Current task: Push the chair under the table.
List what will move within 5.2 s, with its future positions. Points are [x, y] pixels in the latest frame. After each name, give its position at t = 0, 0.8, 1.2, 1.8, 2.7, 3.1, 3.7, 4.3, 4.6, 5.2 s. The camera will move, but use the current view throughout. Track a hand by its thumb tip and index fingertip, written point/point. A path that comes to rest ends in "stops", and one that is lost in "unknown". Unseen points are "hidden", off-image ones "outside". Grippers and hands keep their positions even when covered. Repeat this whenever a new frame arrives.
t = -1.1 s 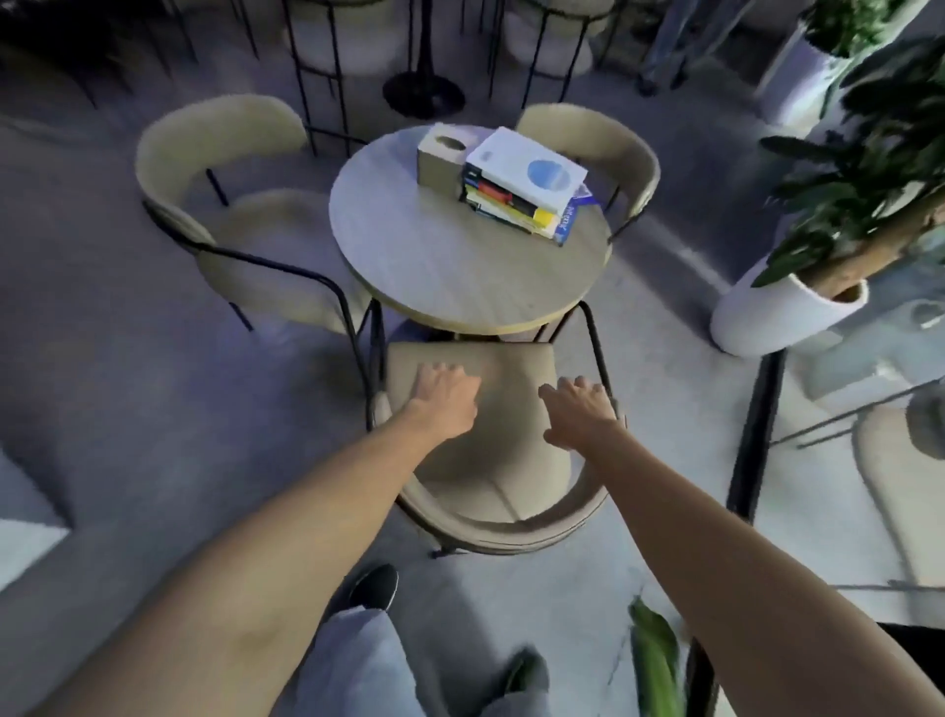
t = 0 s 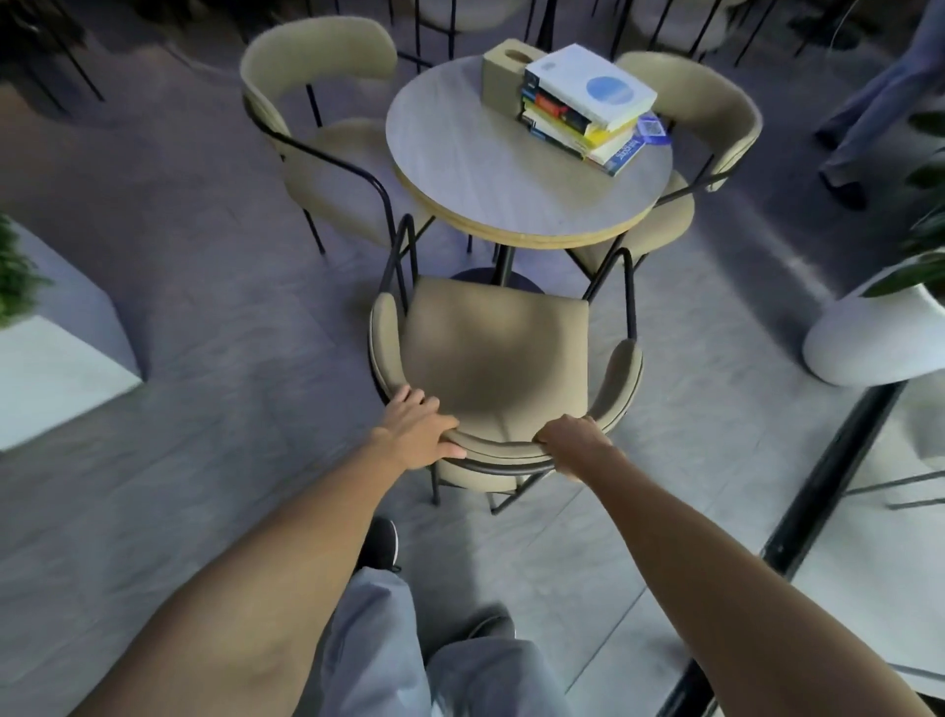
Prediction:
beige padded chair with black frame: [496, 373] [500, 395] [502, 394] [615, 326] stops
left hand: [466, 449]/[454, 425] [482, 488]/[469, 455] [490, 494]/[475, 462] [506, 471]/[471, 459] [741, 174]/[704, 180] [806, 98]/[773, 102] [750, 26]/[727, 31] [688, 20]/[664, 27] [691, 11]/[668, 22] [757, 65]/[740, 86]
right hand: [566, 443]/[548, 449] [586, 473]/[564, 477] [588, 471]/[573, 472] [588, 474]/[567, 447] [815, 220]/[796, 190] [866, 127]/[843, 99] [800, 37]/[773, 24] [720, 3]/[696, 3] outside [735, 50]/[723, 64]

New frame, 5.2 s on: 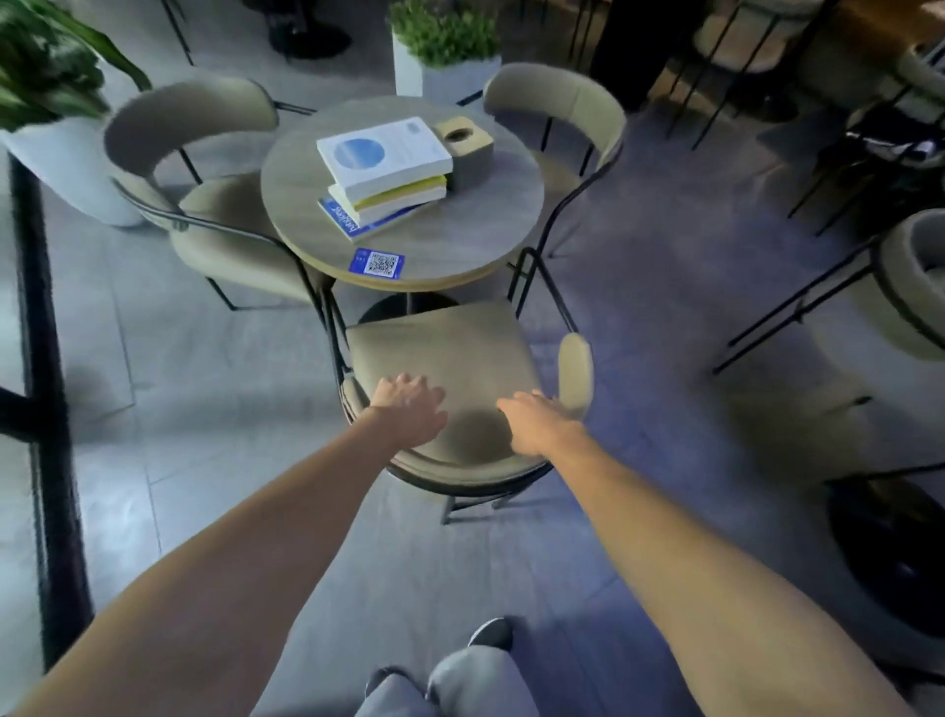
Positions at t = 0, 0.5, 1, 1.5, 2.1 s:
beige padded chair with black frame: [461, 381] [456, 394] [455, 401] [465, 416] [467, 420]
left hand: [447, 411]/[436, 401] [441, 484]/[439, 465] [441, 488]/[442, 492] [448, 508]/[449, 511] [449, 520]/[447, 528]
right hand: [522, 432]/[506, 415] [542, 468]/[524, 477] [547, 478]/[522, 483] [559, 506]/[536, 510] [563, 511]/[537, 515]

